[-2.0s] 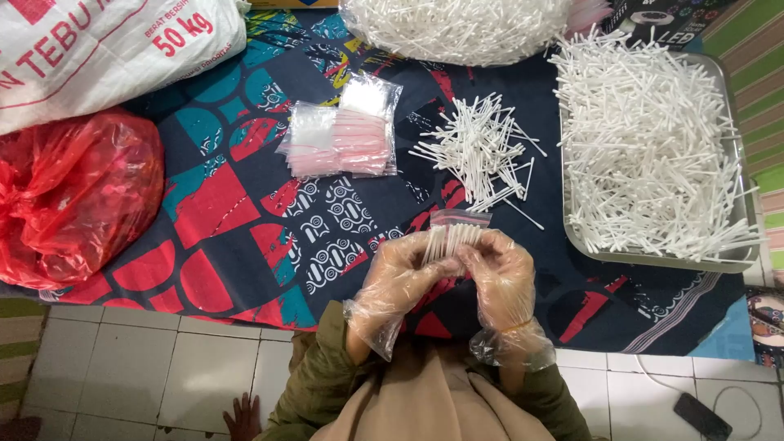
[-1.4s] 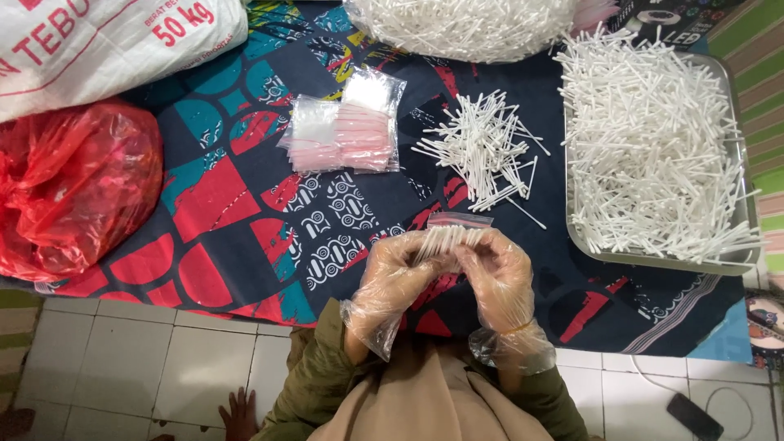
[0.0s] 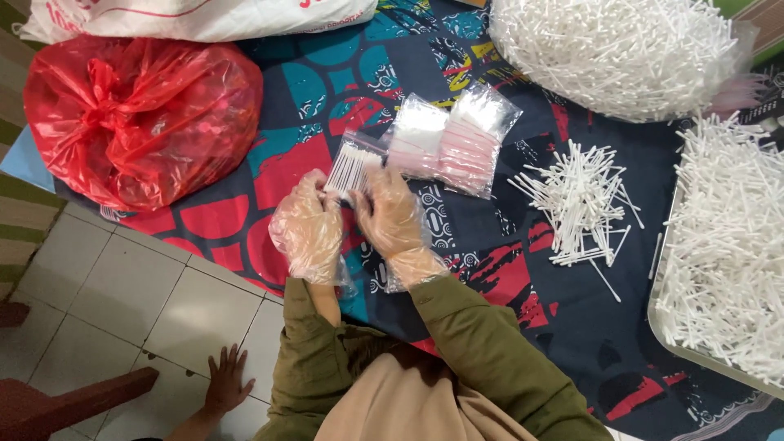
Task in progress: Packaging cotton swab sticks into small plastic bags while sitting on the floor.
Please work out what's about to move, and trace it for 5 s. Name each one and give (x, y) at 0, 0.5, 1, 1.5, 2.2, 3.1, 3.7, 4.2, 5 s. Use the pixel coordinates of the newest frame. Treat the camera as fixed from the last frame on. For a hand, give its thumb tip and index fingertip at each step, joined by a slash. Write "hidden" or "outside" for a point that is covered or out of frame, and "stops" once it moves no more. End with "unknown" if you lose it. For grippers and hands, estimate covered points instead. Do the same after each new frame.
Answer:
small zip bag filled with cotton swabs: (353, 168) (349, 178) (364, 191) (453, 228) stops
white cotton swab: hidden hidden hidden hidden (608, 267) (633, 318) (580, 328) (599, 335) (599, 335)
white cotton swab: hidden hidden hidden hidden hidden (626, 287) (626, 287) (610, 280) (657, 338)
left hand: (334, 195)/(325, 189) (332, 198)/(320, 190) (353, 220)/(338, 205) (576, 284)/(577, 257) (578, 264)/(573, 258) (600, 322)/(597, 316) (599, 281)/(586, 275) (570, 272)/(560, 274) (637, 323)/(626, 325)
right hand: (349, 193)/(364, 167) (345, 209)/(362, 211) (402, 207)/(420, 196) (611, 260)/(612, 255) (599, 274)/(609, 254) (641, 304)/(635, 295) (580, 300)/(580, 296) (625, 310)/(627, 297) (623, 329)/(619, 324)

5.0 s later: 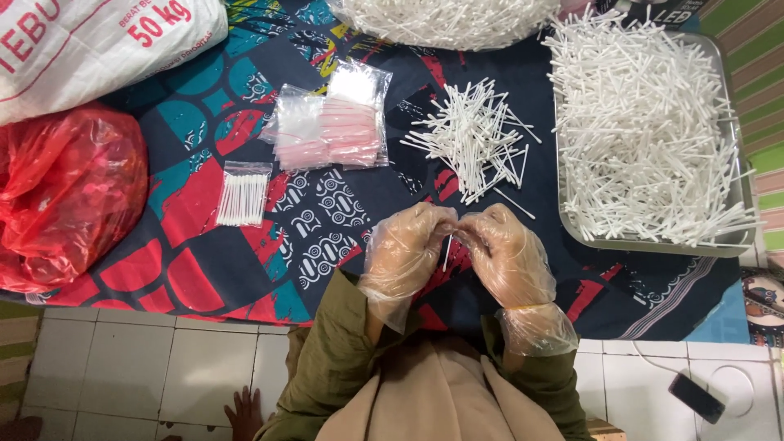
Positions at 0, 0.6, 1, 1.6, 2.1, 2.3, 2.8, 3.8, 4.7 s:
white cotton swab: (514, 203) (514, 203) (509, 197) (492, 208) (462, 238) (460, 242) hidden hidden hidden
left hand: (456, 223)/(453, 228) (455, 255)/(446, 256) (480, 209)/(469, 216) (479, 210)/(477, 201) (454, 248)/(443, 245) (454, 246)/(445, 243) (489, 186)/(486, 186) (475, 210)/(476, 206) (464, 228)/(451, 230)
right hand: (461, 234)/(457, 231) (461, 251)/(466, 239) (509, 215)/(518, 199) (505, 225)/(510, 230) (471, 245)/(483, 257) (468, 246)/(476, 261) (490, 188)/(499, 185) (487, 230)/(480, 236) (495, 216)/(495, 198)

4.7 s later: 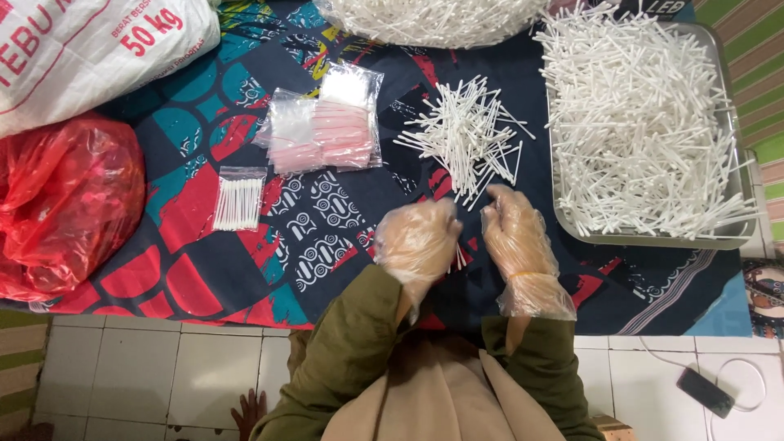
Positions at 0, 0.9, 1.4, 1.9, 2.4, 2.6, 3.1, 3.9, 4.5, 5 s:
white cotton swab: hidden (471, 195) (478, 215) (449, 239) hidden hidden hidden hidden hidden hidden
white cotton swab: hidden hidden (476, 189) (476, 189) (476, 189) (484, 182) (486, 182) (466, 232) hidden hidden
left hand: (458, 226)/(445, 228) (463, 211)/(459, 215) (469, 233)/(466, 224) (444, 213)/(439, 220) (444, 223)/(431, 224) (469, 204)/(460, 203) (455, 205)/(454, 197) (471, 248)/(457, 247) (466, 195)/(450, 194) (464, 183)/(450, 177)
right hand: (489, 212)/(489, 195) (480, 204)/(481, 184) (502, 195)/(504, 195) (458, 230)/(455, 229) (488, 212)/(487, 194) (489, 205)/(487, 191) (491, 200)/(496, 182) (463, 213)/(467, 201) (484, 190)/(481, 188) (472, 185)/(474, 189)

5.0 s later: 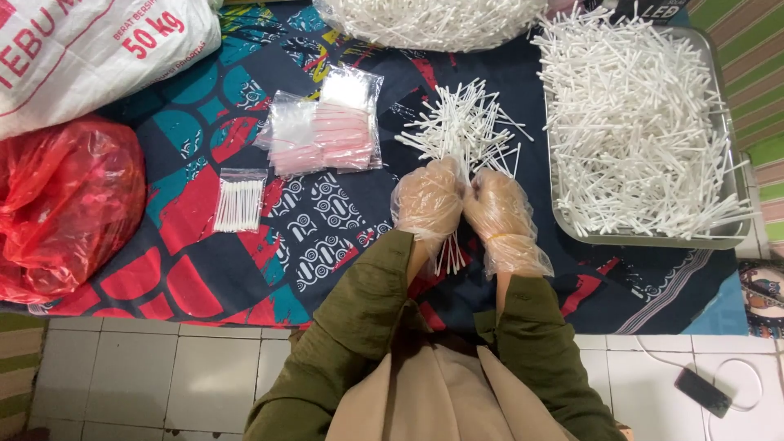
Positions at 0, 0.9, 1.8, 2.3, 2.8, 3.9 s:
white cotton swab: hidden (475, 193) (462, 222) (451, 244) hidden hidden
left hand: (462, 188)/(448, 182) (469, 190)/(463, 178) (448, 231)/(446, 233) (447, 240)/(438, 242) (470, 197)/(465, 191) (481, 198)/(464, 198)
right hand: (470, 190)/(472, 194) (485, 203)/(480, 201) (477, 214)/(479, 205) (454, 233)/(456, 230) (464, 206)/(471, 201) (503, 194)/(504, 188)

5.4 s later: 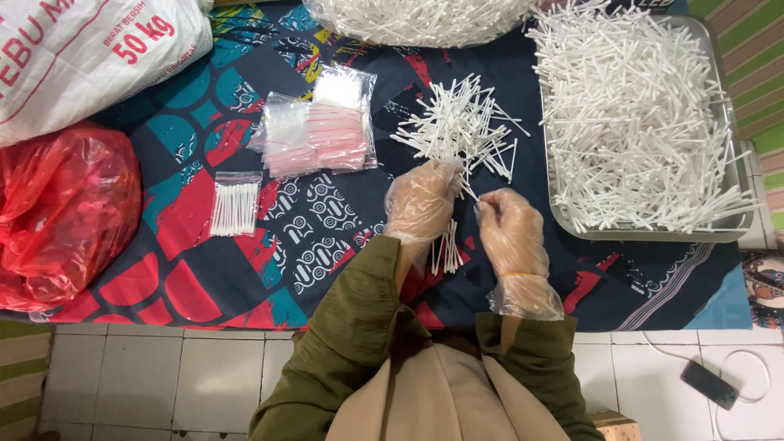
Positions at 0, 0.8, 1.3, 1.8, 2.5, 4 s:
white cotton swab: (470, 192) (475, 215) (439, 243) hidden hidden hidden
left hand: (460, 189)/(452, 183) (467, 231)/(461, 229) (428, 236)/(426, 232) (459, 211)/(446, 212) (455, 223)/(451, 217) (450, 224)/(436, 221)
right hand: (483, 209)/(483, 205) (487, 199)/(493, 189) (444, 227)/(445, 223) (489, 224)/(488, 217) (485, 212)/(492, 200) (459, 221)/(470, 219)

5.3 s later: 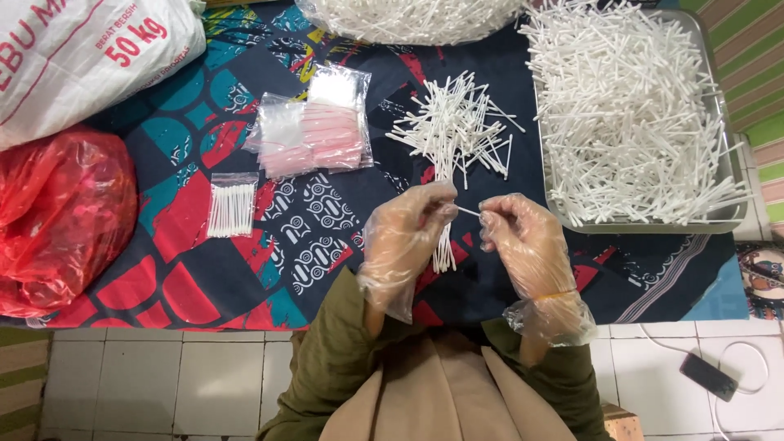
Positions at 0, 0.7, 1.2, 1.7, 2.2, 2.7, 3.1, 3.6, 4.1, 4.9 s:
white cotton swab: (467, 211) (425, 249) (426, 252) hidden hidden hidden hidden hidden hidden hidden
white cotton swab: hidden hidden (447, 194) (440, 199) (445, 221) (436, 239) hidden hidden hidden hidden
left hand: (452, 210)/(455, 193) (428, 238)/(424, 246) (422, 223)/(415, 226) (436, 189)/(431, 180) (437, 232)/(437, 231) (431, 234)/(425, 230) (443, 172)/(454, 146) (436, 165)/(429, 153) (443, 154)/(441, 149) (438, 198)/(431, 200)
right hand: (487, 218)/(482, 210) (461, 211)/(463, 210) (450, 198)/(459, 198) (450, 214)/(452, 213) (455, 205)/(457, 198) (446, 217)/(447, 221) (453, 184)/(458, 178) (460, 186)/(463, 191) (476, 179)/(471, 172) (451, 201)/(450, 197)

